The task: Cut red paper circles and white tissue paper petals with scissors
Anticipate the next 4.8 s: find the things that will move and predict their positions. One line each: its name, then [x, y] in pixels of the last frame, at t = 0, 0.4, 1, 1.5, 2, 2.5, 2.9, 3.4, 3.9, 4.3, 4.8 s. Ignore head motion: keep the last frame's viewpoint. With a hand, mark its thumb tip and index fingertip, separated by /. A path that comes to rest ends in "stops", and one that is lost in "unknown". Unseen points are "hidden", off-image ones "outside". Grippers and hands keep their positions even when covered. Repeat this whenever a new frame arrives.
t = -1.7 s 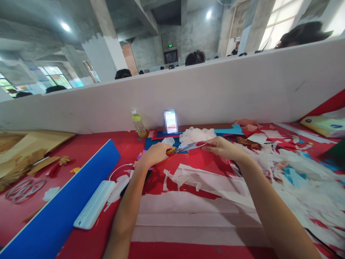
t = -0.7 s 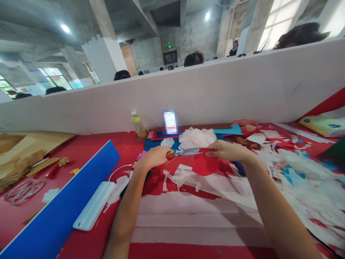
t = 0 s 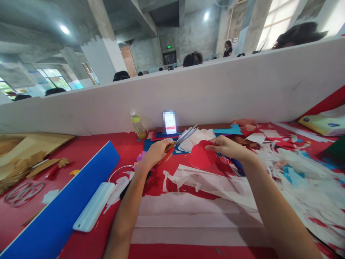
scissors with yellow and red handles: [177, 143] [178, 144] [171, 162] [176, 170] [178, 171] [177, 171] [176, 172] [176, 173] [176, 174] [174, 174] [170, 175]
red paper circle: [203, 155] [198, 151] [207, 169] [206, 181] [205, 182] [204, 182] [204, 183] [204, 183] [204, 182] [206, 181] [202, 172]
left hand: [171, 151]/[174, 148] [174, 150]/[176, 143] [163, 163]/[163, 163] [165, 169]/[165, 172] [166, 170]/[166, 173] [165, 170]/[165, 172] [163, 170]/[163, 173] [163, 171]/[161, 174] [163, 171]/[162, 173] [163, 174]/[162, 175] [166, 179]/[162, 178]
right hand: [203, 148]/[218, 151] [199, 145]/[212, 150] [208, 159]/[213, 164] [203, 169]/[202, 174] [202, 171]/[200, 175] [201, 172]/[199, 175] [199, 173]/[197, 175] [199, 173]/[196, 176] [198, 173]/[195, 177] [201, 171]/[202, 175] [201, 164]/[212, 164]

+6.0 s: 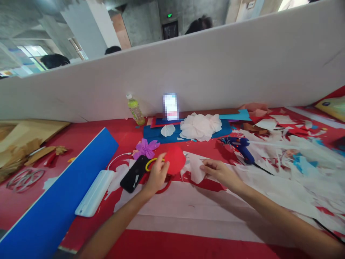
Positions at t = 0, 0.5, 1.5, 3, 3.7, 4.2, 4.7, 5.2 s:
red paper circle: [174, 160] [169, 153] stops
white tissue paper petal: [196, 169] [199, 181] [203, 192] [199, 194] stops
left hand: [168, 161]/[168, 154] [194, 213]/[196, 193] [188, 176]/[194, 174] [195, 178]/[192, 178] [193, 177]/[191, 178] [195, 177]/[192, 178] [192, 176]/[189, 177] [196, 182]/[194, 179]
right hand: [199, 166]/[203, 172] [204, 176]/[201, 176] [205, 187]/[210, 191] [202, 178]/[199, 178] [200, 177]/[199, 181] stops

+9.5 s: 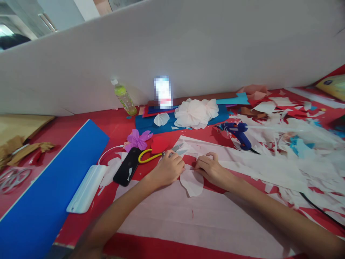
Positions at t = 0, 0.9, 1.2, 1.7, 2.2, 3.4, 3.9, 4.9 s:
left hand: [186, 168]/[182, 168] [189, 167]/[185, 167] [184, 165]/[182, 166] [184, 164]/[182, 165] [188, 167]/[184, 166] [191, 169]/[188, 169] [193, 171]/[190, 171] [191, 171]/[187, 170]

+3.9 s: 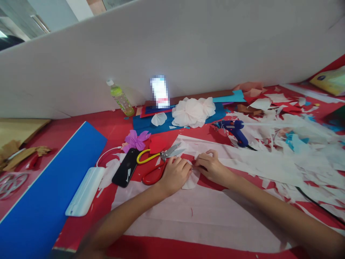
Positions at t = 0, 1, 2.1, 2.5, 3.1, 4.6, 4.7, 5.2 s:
white tissue paper petal: [191, 178] [190, 175] [188, 173] [188, 175] [188, 175] [188, 173] [187, 173] [189, 169]
left hand: [192, 170]/[189, 170] [190, 170]/[186, 170] [184, 170]/[179, 167] [184, 164]/[183, 164] [183, 163]/[181, 165] [186, 169]/[182, 168] [184, 168]/[181, 167] [187, 166]/[184, 168]

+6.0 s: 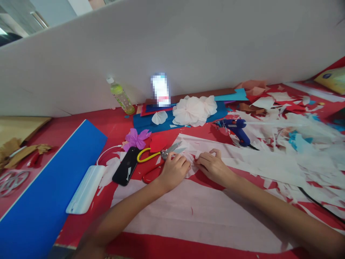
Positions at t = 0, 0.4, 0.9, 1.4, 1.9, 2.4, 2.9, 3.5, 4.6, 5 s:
left hand: [190, 166]/[187, 167] [189, 166]/[186, 168] [190, 166]/[186, 167] [187, 166]/[183, 167] [185, 168]/[180, 167] [182, 170]/[178, 169] [178, 168]/[176, 168] [178, 167]/[175, 166] [191, 169]/[189, 171] [192, 169]/[189, 171]

